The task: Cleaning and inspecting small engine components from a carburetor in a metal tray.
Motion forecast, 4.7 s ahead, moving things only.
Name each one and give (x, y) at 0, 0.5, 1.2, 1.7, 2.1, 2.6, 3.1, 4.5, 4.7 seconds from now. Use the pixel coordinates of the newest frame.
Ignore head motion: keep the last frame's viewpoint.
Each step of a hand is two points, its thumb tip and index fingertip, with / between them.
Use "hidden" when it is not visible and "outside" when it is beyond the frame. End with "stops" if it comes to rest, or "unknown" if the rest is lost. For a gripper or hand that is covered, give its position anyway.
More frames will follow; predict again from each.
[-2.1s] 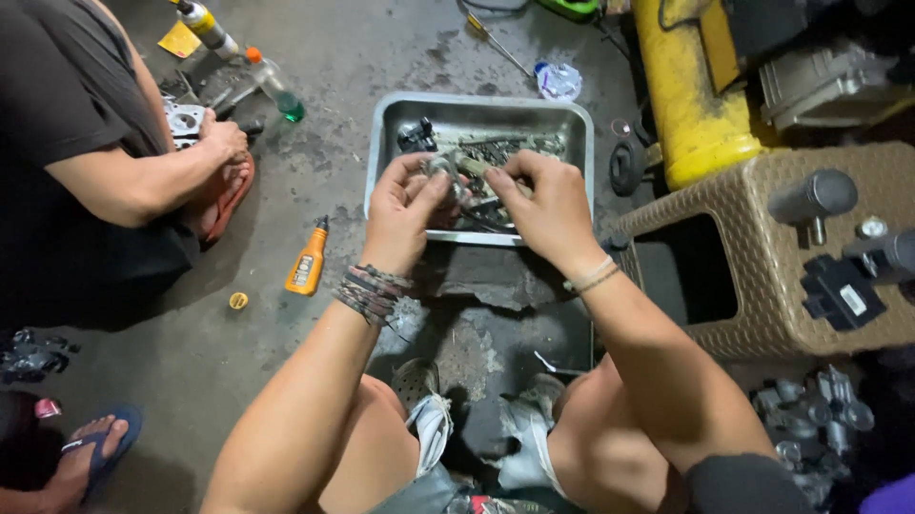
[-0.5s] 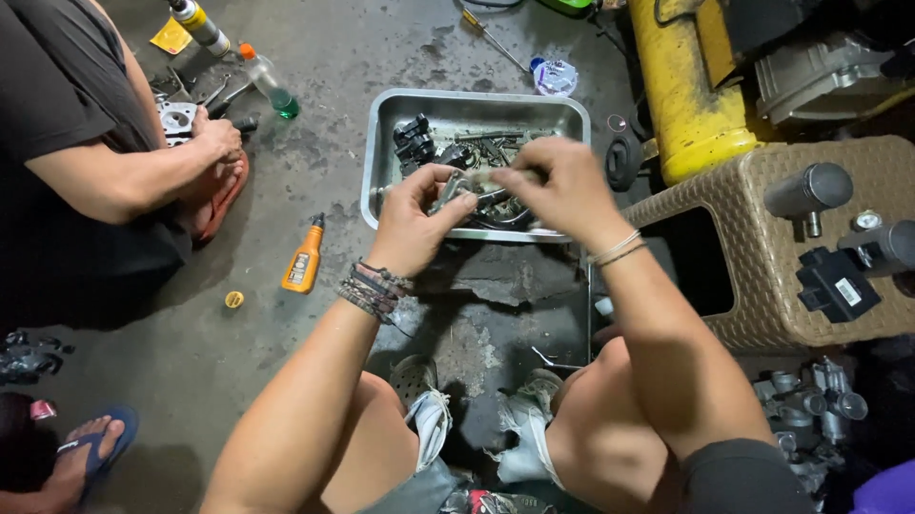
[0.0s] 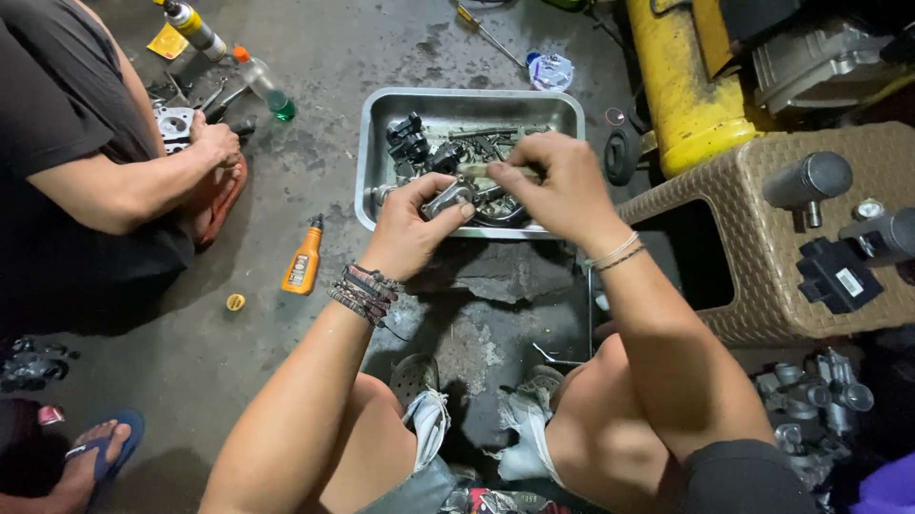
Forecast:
small silver metal carburetor part: (446, 198) (450, 199) (404, 172) (419, 181) (434, 187) (433, 187) (439, 192) (442, 190) (424, 178)
left hand: (469, 211)/(466, 192) (478, 208)/(476, 191) (431, 176)/(421, 162) (437, 183)/(432, 168) (458, 197)/(452, 177) (455, 197)/(452, 179) (465, 200)/(459, 181) (470, 197)/(467, 175) (442, 183)/(442, 165)
right hand: (498, 170)/(513, 179) (492, 182)/(505, 186) (515, 172)/(513, 169) (516, 175)/(515, 175) (493, 170)/(496, 171) (500, 172)/(508, 174) (482, 180)/(491, 184) (477, 174)/(489, 176) (491, 170)/(509, 167)

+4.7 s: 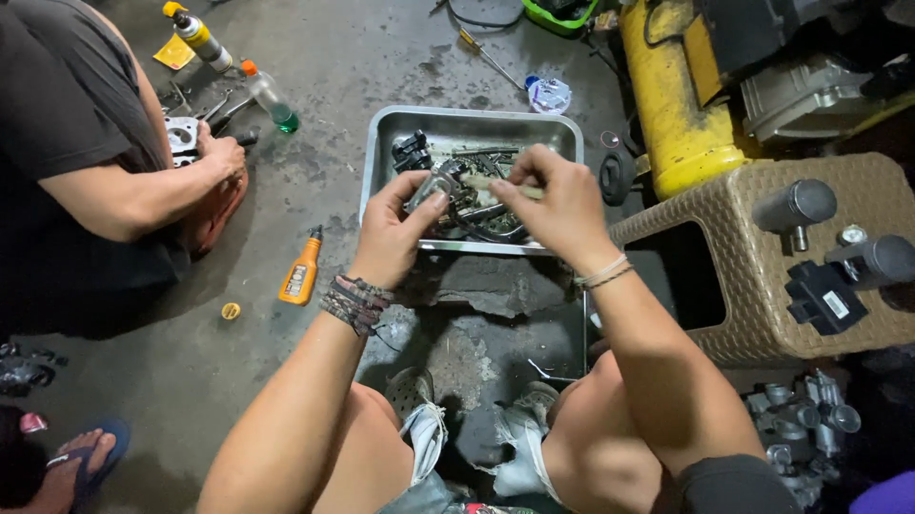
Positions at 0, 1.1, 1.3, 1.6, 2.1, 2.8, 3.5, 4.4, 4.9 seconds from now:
small silver metal carburetor part: (430, 193) (441, 212) (447, 217) (443, 218) (447, 225) (454, 214) (462, 218) (452, 215) (436, 201)
small cleaning brush with pale handle: (503, 187) (492, 192) (490, 192) (502, 188) (474, 211) (483, 192) (489, 194) (504, 198) (516, 183)
left hand: (449, 198)/(448, 181) (462, 221)/(460, 204) (468, 230)/(461, 210) (462, 234)/(459, 215) (471, 236)/(468, 216) (479, 220)/(469, 207) (489, 227)/(481, 206) (476, 225)/(468, 203) (462, 209)/(454, 189)
right hand: (496, 187)/(514, 184) (494, 197)/(512, 189) (490, 195)/(511, 189) (503, 194)/(524, 187) (480, 217)/(496, 208) (486, 194)/(497, 199) (484, 198)/(497, 198) (506, 204)/(518, 204) (516, 189)/(529, 193)

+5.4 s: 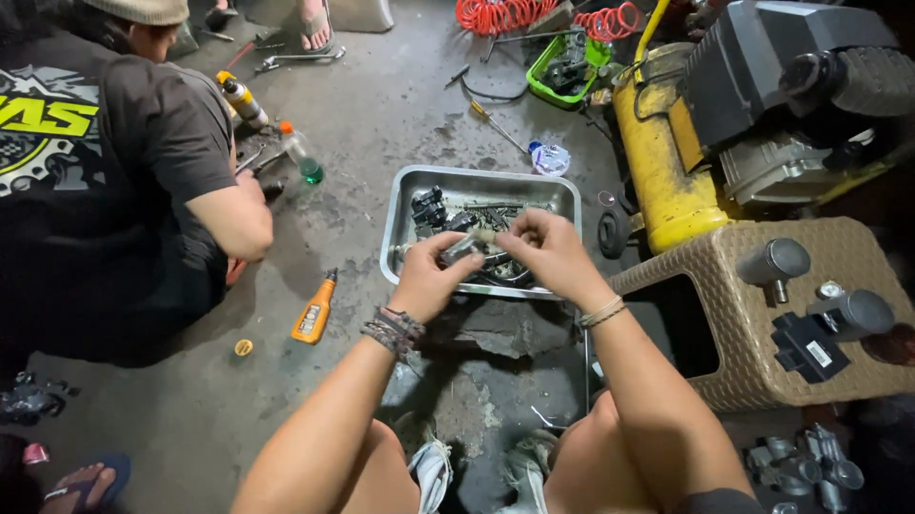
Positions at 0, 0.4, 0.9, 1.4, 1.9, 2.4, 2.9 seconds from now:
left hand: (481, 262)/(473, 245) (485, 266)/(477, 247) (484, 265)/(476, 249) (464, 269)/(461, 250) (466, 274)/(462, 254) (488, 267)/(482, 244) (483, 264)/(474, 242)
right hand: (497, 243)/(508, 243) (499, 244)/(511, 245) (502, 254)/(511, 254) (511, 255)/(525, 254) (501, 253)/(515, 253) (499, 252)/(514, 251) (505, 246)/(515, 249)

